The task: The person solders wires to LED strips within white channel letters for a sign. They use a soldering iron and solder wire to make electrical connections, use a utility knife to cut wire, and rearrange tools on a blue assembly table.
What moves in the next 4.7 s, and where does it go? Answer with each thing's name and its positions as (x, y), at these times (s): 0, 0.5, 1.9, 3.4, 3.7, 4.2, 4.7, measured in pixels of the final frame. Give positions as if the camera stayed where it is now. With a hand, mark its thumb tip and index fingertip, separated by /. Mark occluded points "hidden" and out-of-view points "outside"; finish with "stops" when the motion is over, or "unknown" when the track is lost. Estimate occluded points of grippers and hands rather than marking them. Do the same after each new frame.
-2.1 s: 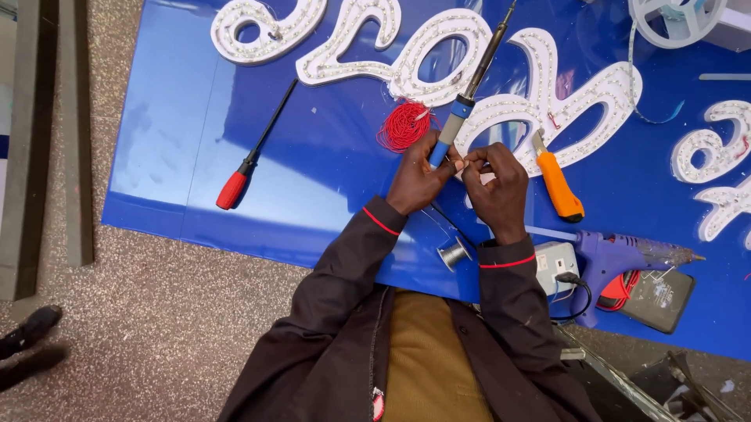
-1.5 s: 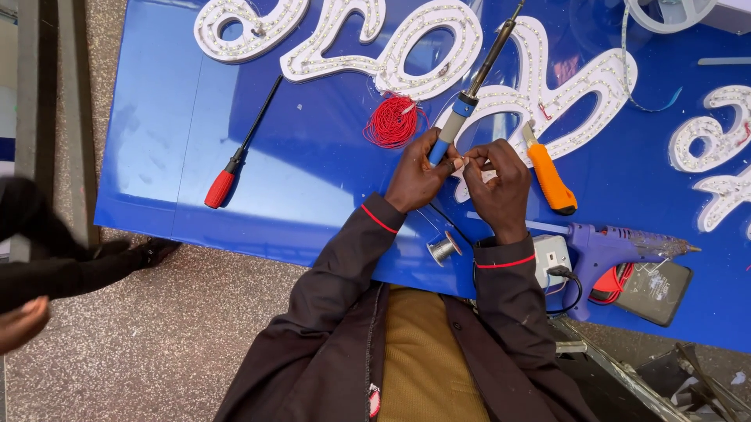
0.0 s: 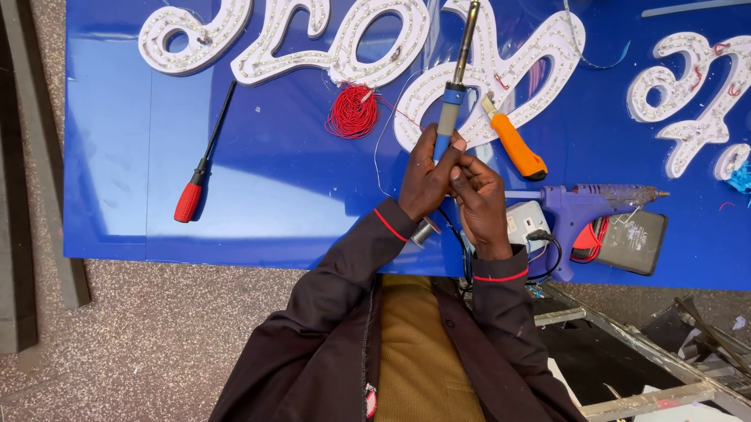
blue and grey soldering iron: (454, 95) (482, 99) (409, 89) (431, 48) (422, 21) (398, 34) (408, 33)
coil of red wire: (353, 111) (345, 111) (329, 93) (258, 76) (242, 83) (238, 66) (253, 60)
left hand: (457, 141)/(459, 144) (433, 137)/(449, 136) (367, 145)/(369, 135) (379, 126)/(382, 131) (311, 61)/(308, 66) (307, 48)/(304, 60) (325, 60)/(328, 38)
right hand: (450, 164)/(440, 154) (441, 168)/(443, 153) (375, 143)/(391, 139) (416, 106)/(429, 105) (407, 88)/(405, 70) (391, 99)/(394, 59) (400, 92)/(400, 64)

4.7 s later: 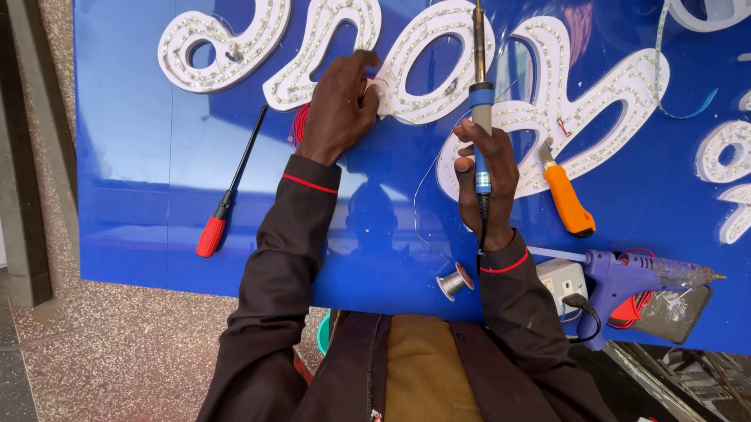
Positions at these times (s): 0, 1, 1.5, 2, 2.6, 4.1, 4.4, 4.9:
blue and grey soldering iron: (481, 95) (492, 98) (493, 96) (494, 96) (457, 110) (638, 147) (624, 146) (567, 125)
coil of red wire: (302, 124) (324, 127) stops
spool of solder wire: (454, 281) (454, 281) (454, 281) (454, 281) (454, 281) (443, 275) (449, 278) (438, 270)
left hand: (371, 90)/(377, 67) (371, 92)/(381, 89) (365, 77)/(373, 91) (372, 92)/(395, 58) (416, 155)/(419, 151) (482, 102)/(478, 107) (485, 108)/(493, 101) (340, 98)/(346, 95)
right hand: (461, 161)/(465, 126) (471, 160)/(472, 129) (473, 159)/(473, 126) (476, 159)/(475, 127) (441, 161)/(433, 155) (583, 188)/(583, 184) (577, 187)/(575, 182) (534, 175)/(532, 164)

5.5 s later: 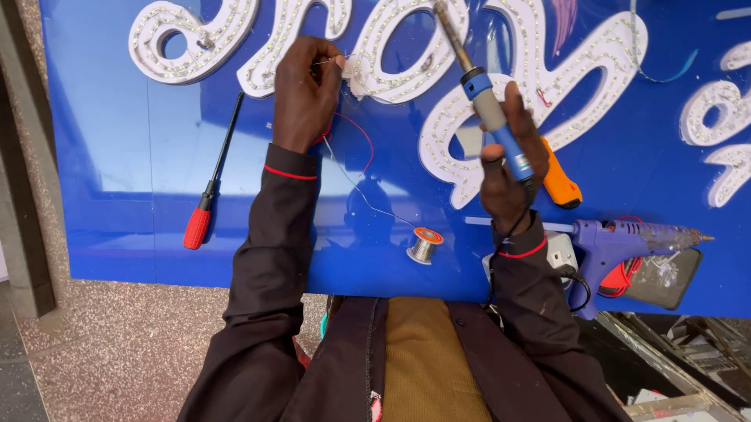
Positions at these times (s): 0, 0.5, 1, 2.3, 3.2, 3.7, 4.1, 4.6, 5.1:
blue and grey soldering iron: (476, 84) (453, 90) (442, 92) stops
left hand: (339, 55)/(337, 60) (343, 67)/(344, 70) (347, 72)/(347, 73) (347, 70)/(349, 71) (348, 64)/(350, 69) (351, 66)/(352, 66) (350, 65)/(353, 66) (350, 64)/(353, 67) (340, 73)/(346, 70)
right hand: (490, 153)/(514, 92) (501, 91)/(477, 90) (483, 92)/(466, 90) (485, 92)/(469, 90) (485, 93)/(470, 89) (485, 94)/(469, 87) (484, 94)/(469, 87) (483, 94)/(469, 87) (490, 96)/(475, 88)

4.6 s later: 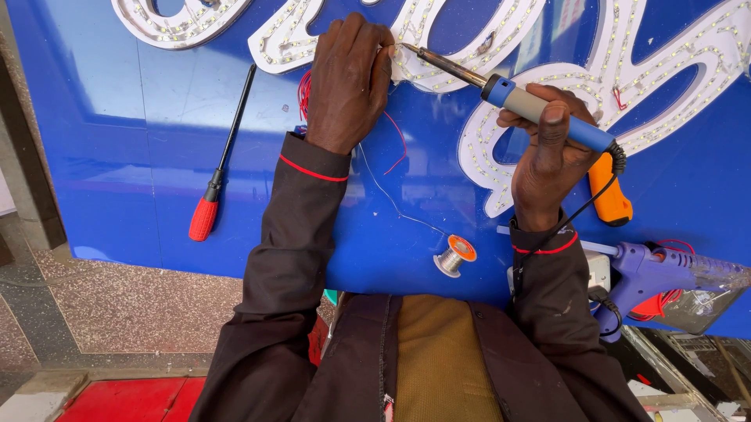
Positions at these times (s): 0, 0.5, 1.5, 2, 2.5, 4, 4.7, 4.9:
blue and grey soldering iron: (499, 91) (504, 91) (487, 95) (539, 79) (530, 87) (599, 94) (590, 91) (586, 91)
left hand: (387, 45)/(390, 47) (373, 54)/(381, 52) (371, 51)/(377, 49) (374, 37)/(375, 34) (370, 39)/(393, 28) (395, 92)/(416, 78) (396, 77)/(407, 68) (369, 51)/(375, 53)
right hand: (553, 110)/(532, 88) (563, 113)/(540, 91) (538, 116)/(523, 94) (607, 113)/(576, 86) (597, 116)/(569, 92) (678, 142)/(642, 104) (670, 138)/(630, 99) (670, 134)/(624, 99)

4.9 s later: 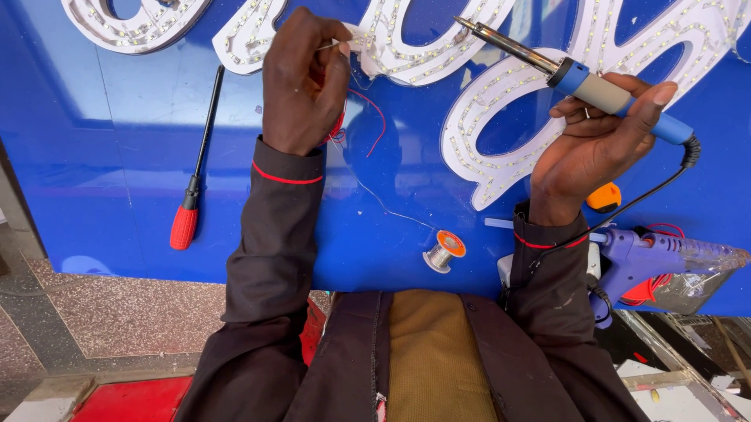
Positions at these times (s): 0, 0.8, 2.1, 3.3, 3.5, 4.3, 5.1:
blue and grey soldering iron: (569, 76) (556, 76) (570, 83) (575, 80) (576, 79) (578, 77) (508, 58)
coil of red wire: (336, 120) (336, 120) (328, 108) (343, 116) (345, 115) (341, 94) (341, 94)
left hand: (341, 44)/(347, 46) (329, 31)/outside (345, 38)/(354, 39) (343, 26)/(355, 36) (351, 25)/(357, 32) (358, 22)/(359, 22) (357, 24)/(358, 28)
right hand: (655, 118)/(608, 83) (641, 114)/(597, 81) (661, 127)/(608, 91) (662, 128)/(611, 92) (666, 124)/(612, 91) (666, 125)/(618, 85) (589, 81)/(549, 58)

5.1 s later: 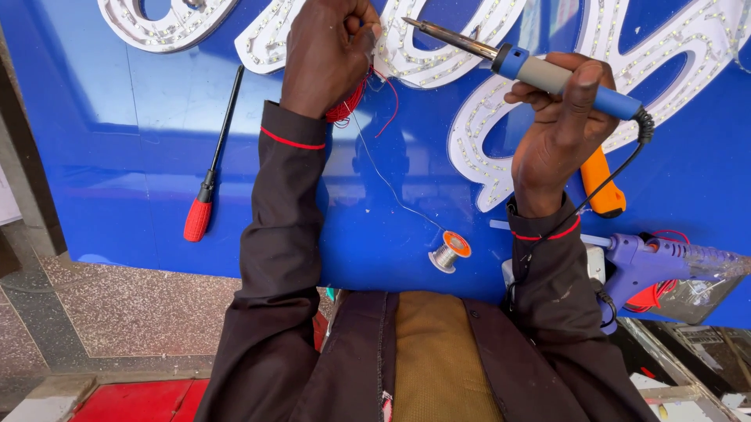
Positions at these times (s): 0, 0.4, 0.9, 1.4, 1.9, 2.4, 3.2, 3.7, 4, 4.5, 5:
blue and grey soldering iron: (510, 62) (496, 68) (492, 67) (486, 67) stops
left hand: (368, 31)/(369, 35) (371, 33)/(371, 33) (375, 25)/(367, 27) (364, 9)/(362, 16) (346, 34)/(339, 9) (364, 35)/(361, 41) (369, 41)/(371, 40) stops
right hand: (587, 83)/(550, 63) (569, 81)/(533, 69) (560, 83)/(528, 68) (550, 83)/(524, 68) stops

